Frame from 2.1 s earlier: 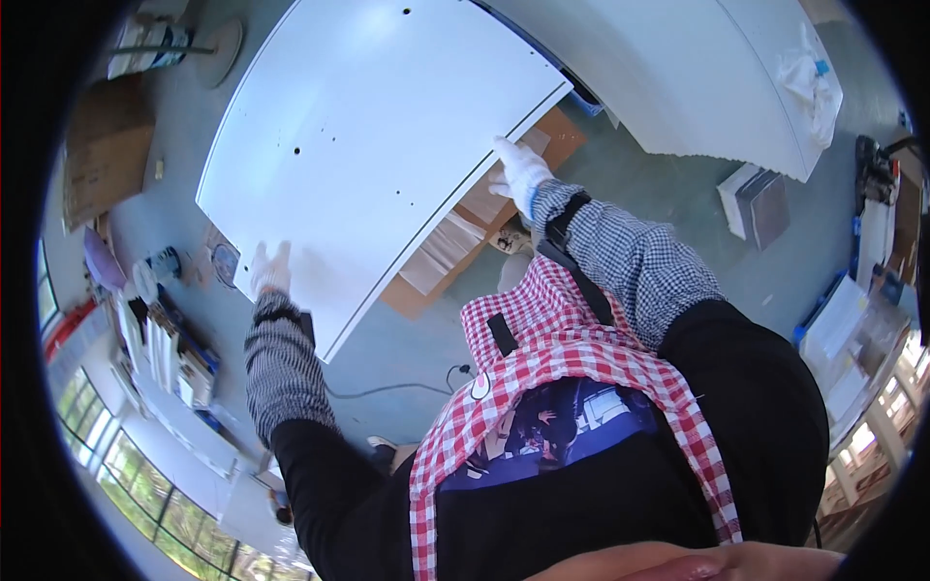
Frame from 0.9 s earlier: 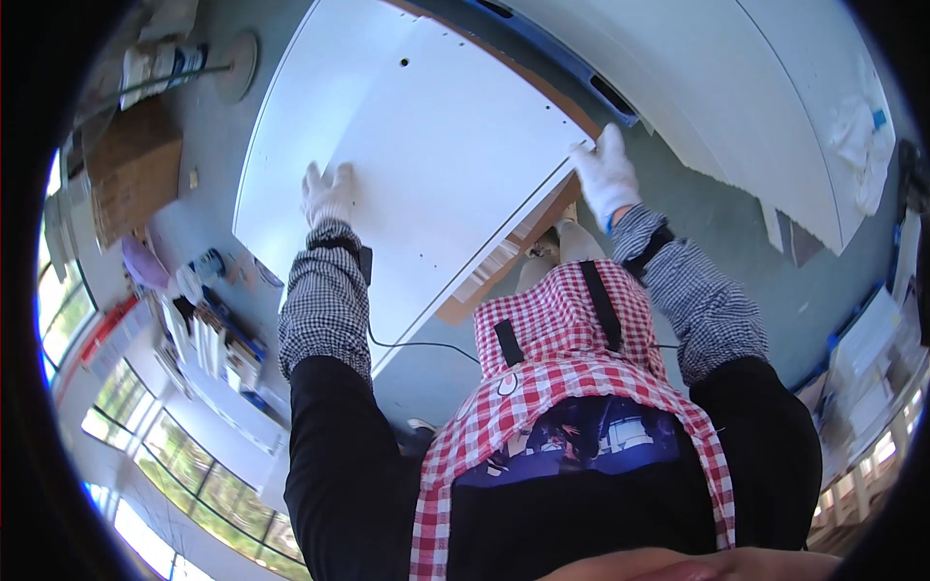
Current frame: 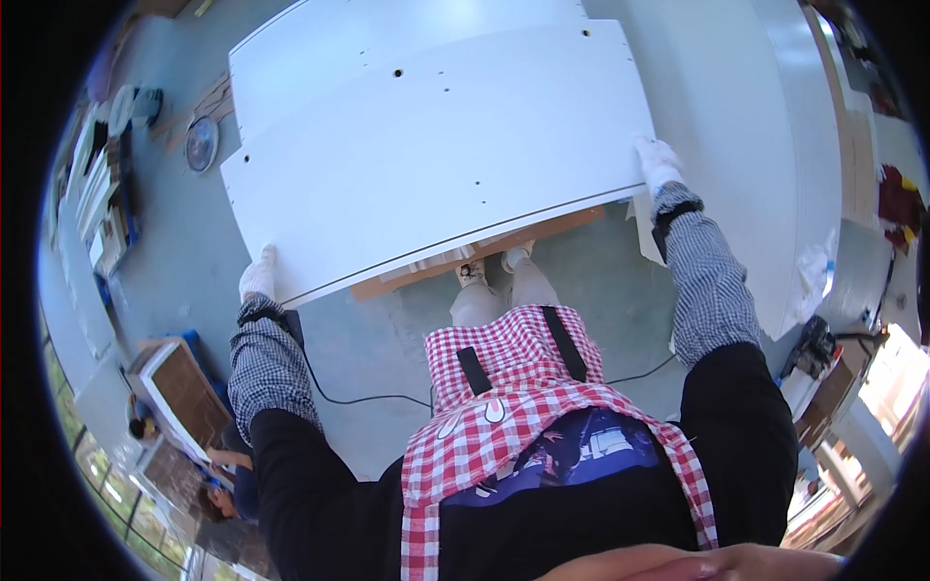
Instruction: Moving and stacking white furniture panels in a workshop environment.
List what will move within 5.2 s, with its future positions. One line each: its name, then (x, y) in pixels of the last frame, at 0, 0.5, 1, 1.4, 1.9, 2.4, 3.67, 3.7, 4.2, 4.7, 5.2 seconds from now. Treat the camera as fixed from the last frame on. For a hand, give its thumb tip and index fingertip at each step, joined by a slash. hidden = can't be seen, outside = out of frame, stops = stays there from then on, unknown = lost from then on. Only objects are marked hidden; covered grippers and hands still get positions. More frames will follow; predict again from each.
white drilled furniture panel: (443, 138) (358, 196) (339, 222) (339, 222) (339, 222) (339, 222) (339, 222) (339, 222) (339, 222) hidden hidden
left hand: (269, 245)/(266, 266) (297, 317)/(274, 327) (354, 262)/(351, 262) (460, 175)/(459, 159) (498, 141)/(498, 123) (476, 225)/(474, 208) (485, 288)/(479, 288) (484, 291)/(478, 290) (433, 319)/(424, 324) (414, 300)/(407, 301) (408, 285)/(406, 287)
right hand: (637, 137)/(642, 147) (558, 270)/(575, 254) (559, 305)/(564, 308) (574, 304)/(576, 308) (571, 334)/(573, 334) (597, 324)/(597, 325) (633, 317)/(633, 317) (631, 321)/(632, 320) (641, 315)/(643, 312) (606, 289)/(607, 291) (605, 224)/(603, 231)

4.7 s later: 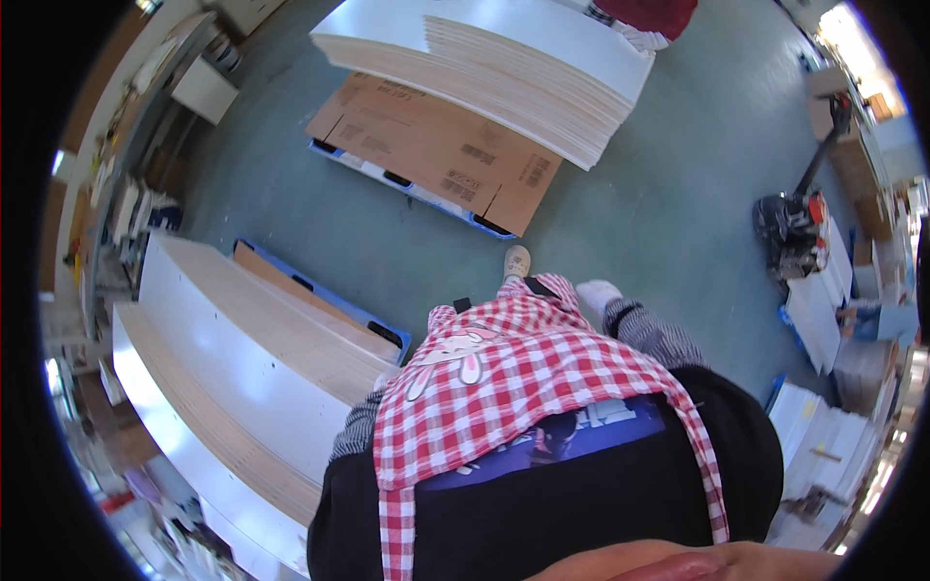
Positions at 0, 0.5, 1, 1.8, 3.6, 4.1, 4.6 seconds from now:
left hand: (412, 370)/(407, 370) (401, 360)/(401, 360) (359, 340)/(367, 339) (350, 333)/(353, 333) unknown
right hand: (581, 295)/(582, 296) (555, 245)/(557, 248) (512, 294)/(519, 296) (497, 313)/(501, 312) (533, 308)/(536, 312) (505, 287)/(508, 286) (489, 281)/(488, 284)

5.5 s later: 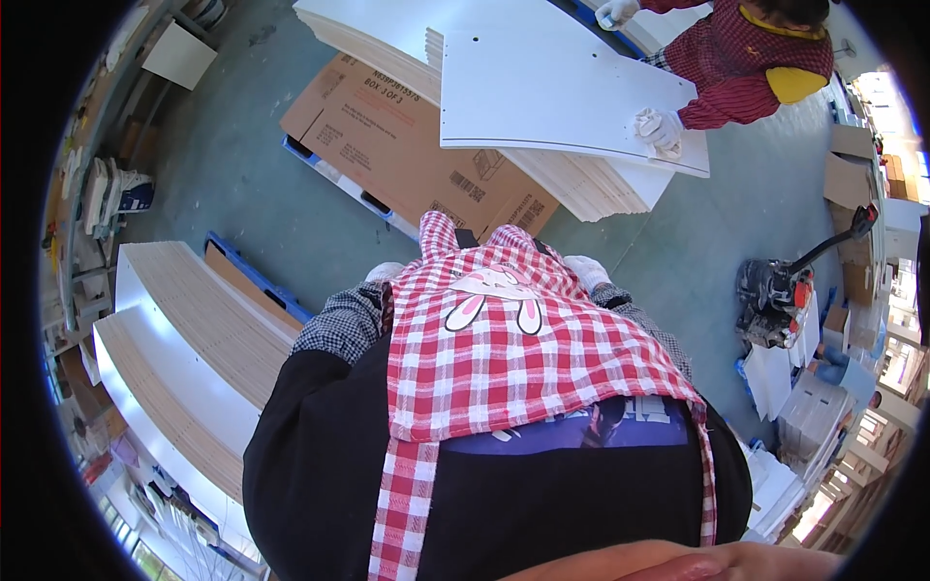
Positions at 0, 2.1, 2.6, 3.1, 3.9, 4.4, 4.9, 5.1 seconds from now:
right hand: (568, 271)/(565, 265) (558, 264)/(556, 261) (565, 264)/(565, 266) (566, 262)/(564, 263) (595, 245)/(593, 248) (598, 260)/(596, 259) (587, 267)/(585, 266) (568, 266)/(565, 262)

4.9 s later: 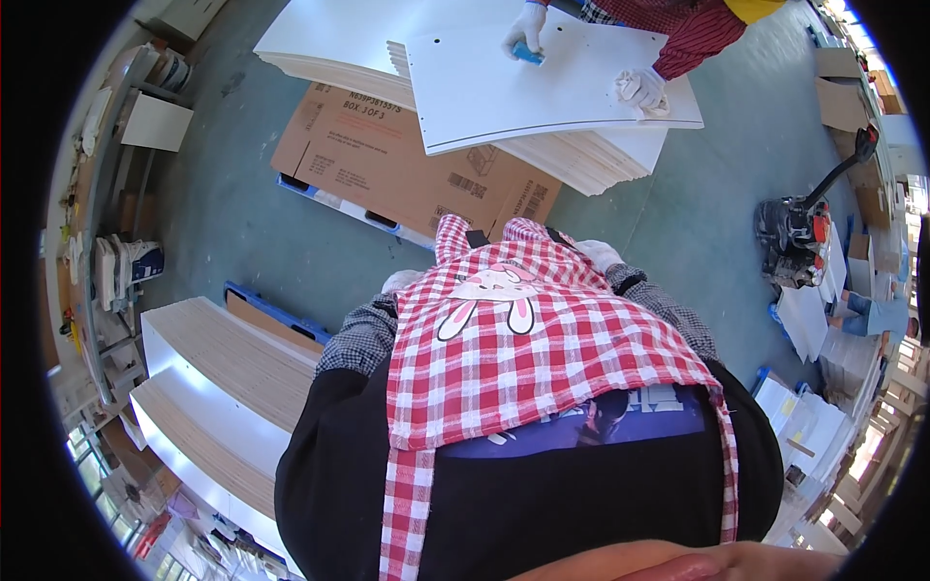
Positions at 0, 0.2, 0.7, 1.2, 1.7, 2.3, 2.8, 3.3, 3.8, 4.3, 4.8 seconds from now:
white drilled furniture panel: (546, 81) (546, 81) (546, 81) (546, 81) (546, 81) (546, 81) (590, 120) (584, 80) (558, 78) (611, 105) (594, 241)
right hand: (574, 251)/(573, 250) (554, 251)/(551, 248) (531, 247)/(527, 244) (531, 242)/(528, 235) (535, 240)/(535, 240) (673, 242)/(673, 239) (753, 270)/(753, 279) (743, 295)/(732, 301) (685, 306)/(677, 310) (781, 257)/(773, 263) (727, 369)/(716, 363)

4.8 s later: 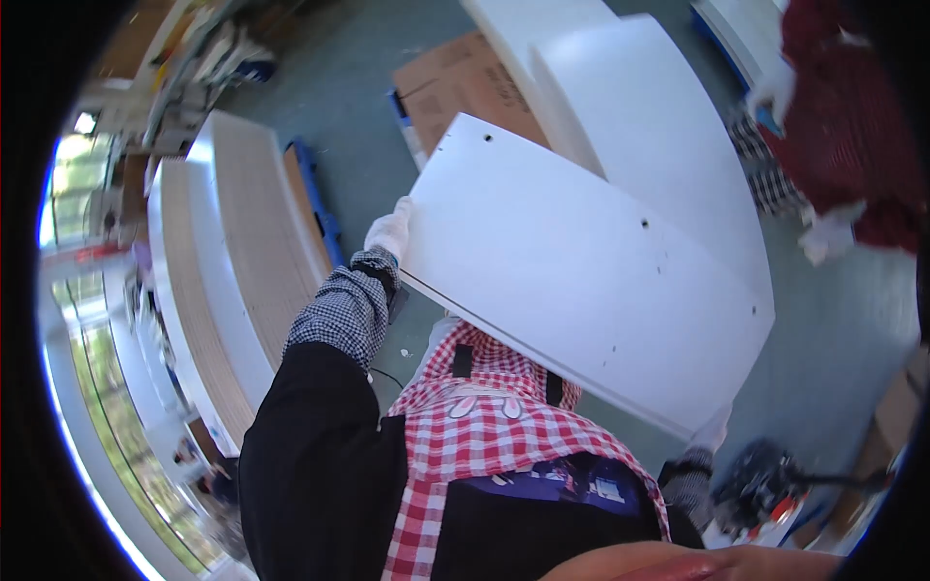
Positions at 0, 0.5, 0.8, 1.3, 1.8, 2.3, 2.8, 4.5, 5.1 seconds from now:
white drilled furniture panel: (603, 288) (626, 249) (588, 226) (542, 154) (441, 177) (387, 200) (393, 212) (393, 190) (490, 124)
left hand: (402, 201)/(399, 224) (361, 227)/(378, 240) (296, 254)/(316, 261) (239, 267)/(258, 265) (186, 352)/(206, 337) (155, 397)/(170, 386) (160, 380)/(176, 373) (178, 317)/(194, 316) (207, 220)/(225, 215)
right hand: (731, 403)/(718, 401) (766, 386)/(755, 379) (758, 347)/(755, 337) (752, 203)/(731, 193) (607, 86)/(592, 88) (460, 121)/(474, 122) (503, 135)/(500, 137) (535, 57)/(538, 77) (708, 69)/(698, 89)

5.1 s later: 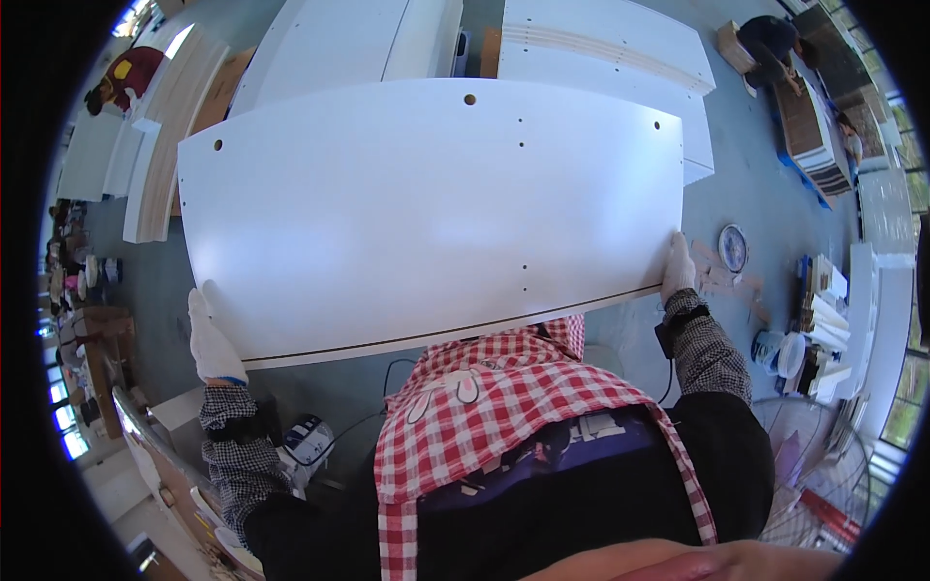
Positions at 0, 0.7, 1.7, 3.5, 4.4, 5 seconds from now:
white drilled furniture panel: (465, 211) (671, 198) (691, 47) (694, 69) (725, 215) (725, 215)
left hand: (193, 295)/(208, 283) (295, 248)/(254, 185) outside (554, 35)/(530, 42) (517, 385)/(519, 385) (364, 445)/(363, 446)
right hand: (681, 232)/(666, 242) (816, 326)/(795, 321) (836, 196)/(825, 213) (802, 194)/(798, 195) (666, 368)/(667, 369) (544, 411)/(542, 398)

